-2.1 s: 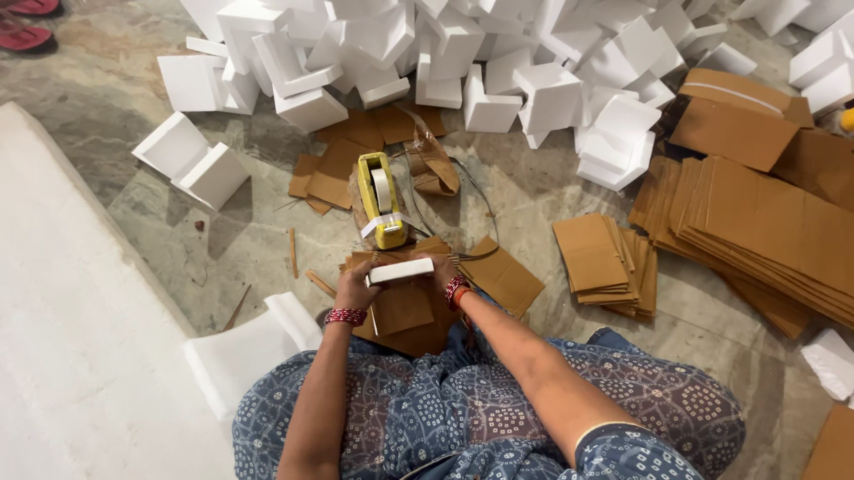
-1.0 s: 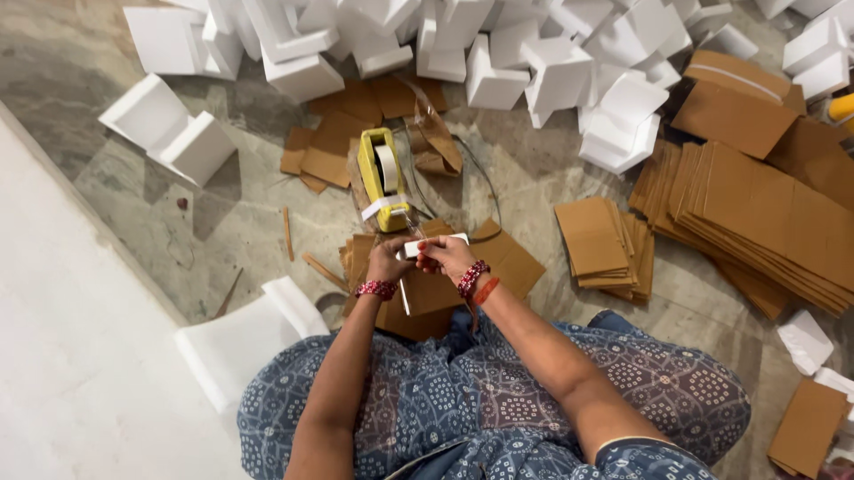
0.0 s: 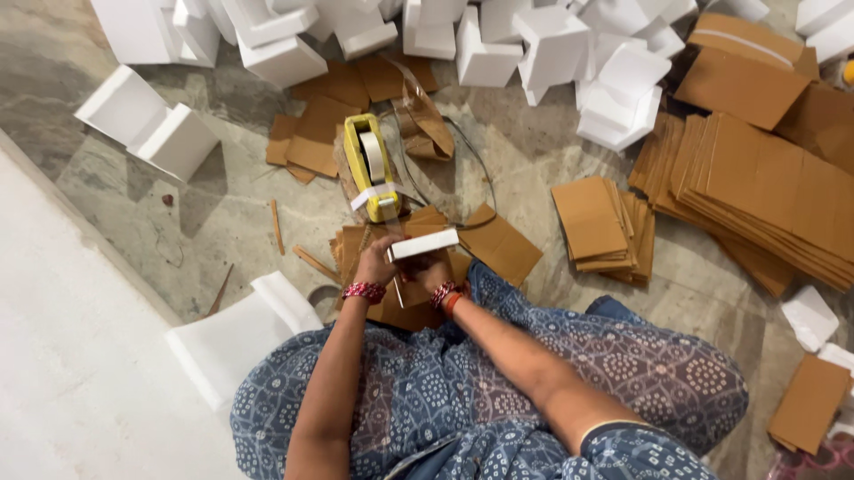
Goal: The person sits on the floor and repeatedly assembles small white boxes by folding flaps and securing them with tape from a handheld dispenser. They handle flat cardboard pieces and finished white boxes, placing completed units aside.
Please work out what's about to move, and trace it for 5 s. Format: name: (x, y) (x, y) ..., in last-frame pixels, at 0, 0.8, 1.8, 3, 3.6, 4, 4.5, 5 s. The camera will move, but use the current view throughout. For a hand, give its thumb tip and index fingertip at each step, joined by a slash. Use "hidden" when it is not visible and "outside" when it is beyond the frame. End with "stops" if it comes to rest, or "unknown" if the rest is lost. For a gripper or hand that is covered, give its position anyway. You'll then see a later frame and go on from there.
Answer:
white foam corner piece with cardboard lining: (423, 251) (409, 260) (417, 257) (416, 262) (409, 258) (421, 238) (395, 257) (388, 263)
left hand: (403, 261)/(405, 236) (389, 256)/(392, 243) (396, 254)/(395, 240) (390, 256)/(397, 240) (406, 269)/(392, 241) (401, 259)/(383, 244) (402, 245)/(399, 231) (381, 260)/(391, 241)
right hand: (405, 263)/(402, 247) (401, 239)/(402, 241) (382, 215)/(387, 221) (389, 215)/(394, 217) (429, 270)/(420, 246) (440, 245)/(458, 230) (428, 241)/(428, 214) (390, 194)/(393, 191)

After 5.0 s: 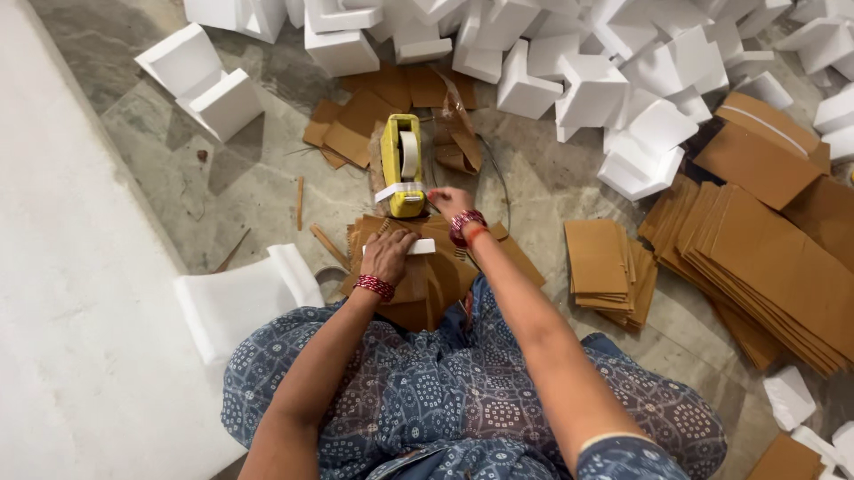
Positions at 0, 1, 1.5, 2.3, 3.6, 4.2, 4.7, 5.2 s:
white foam corner piece with cardboard lining: (408, 256) (418, 251) (425, 256) (425, 252) (426, 257) (437, 258) (449, 255) (445, 256)
left hand: (402, 251)/(417, 236) (409, 247)/(415, 237) (414, 255)/(421, 239) (414, 254)/(423, 238) (409, 255)/(410, 237) (432, 254)/(429, 237) stops
right hand: (425, 194)/(427, 192) (432, 269)/(431, 271) (432, 254)/(438, 245) (416, 224)/(418, 228) (452, 241)/(450, 233) (430, 211)/(433, 216) (431, 273)/(429, 274) (429, 270)/(430, 260)

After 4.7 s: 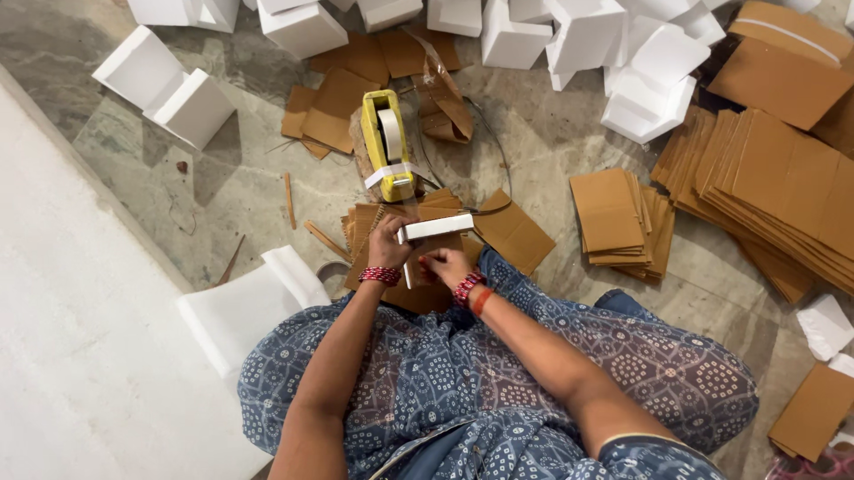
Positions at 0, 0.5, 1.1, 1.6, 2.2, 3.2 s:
white foam corner piece with cardboard lining: (434, 236) (431, 237) (425, 242) (429, 243) (430, 241) (431, 219)
right hand: (421, 257)/(420, 258) (419, 254)/(418, 243) (398, 191)/(402, 197) (398, 197)/(402, 205) (421, 205)/(428, 204) (453, 246)/(462, 203)

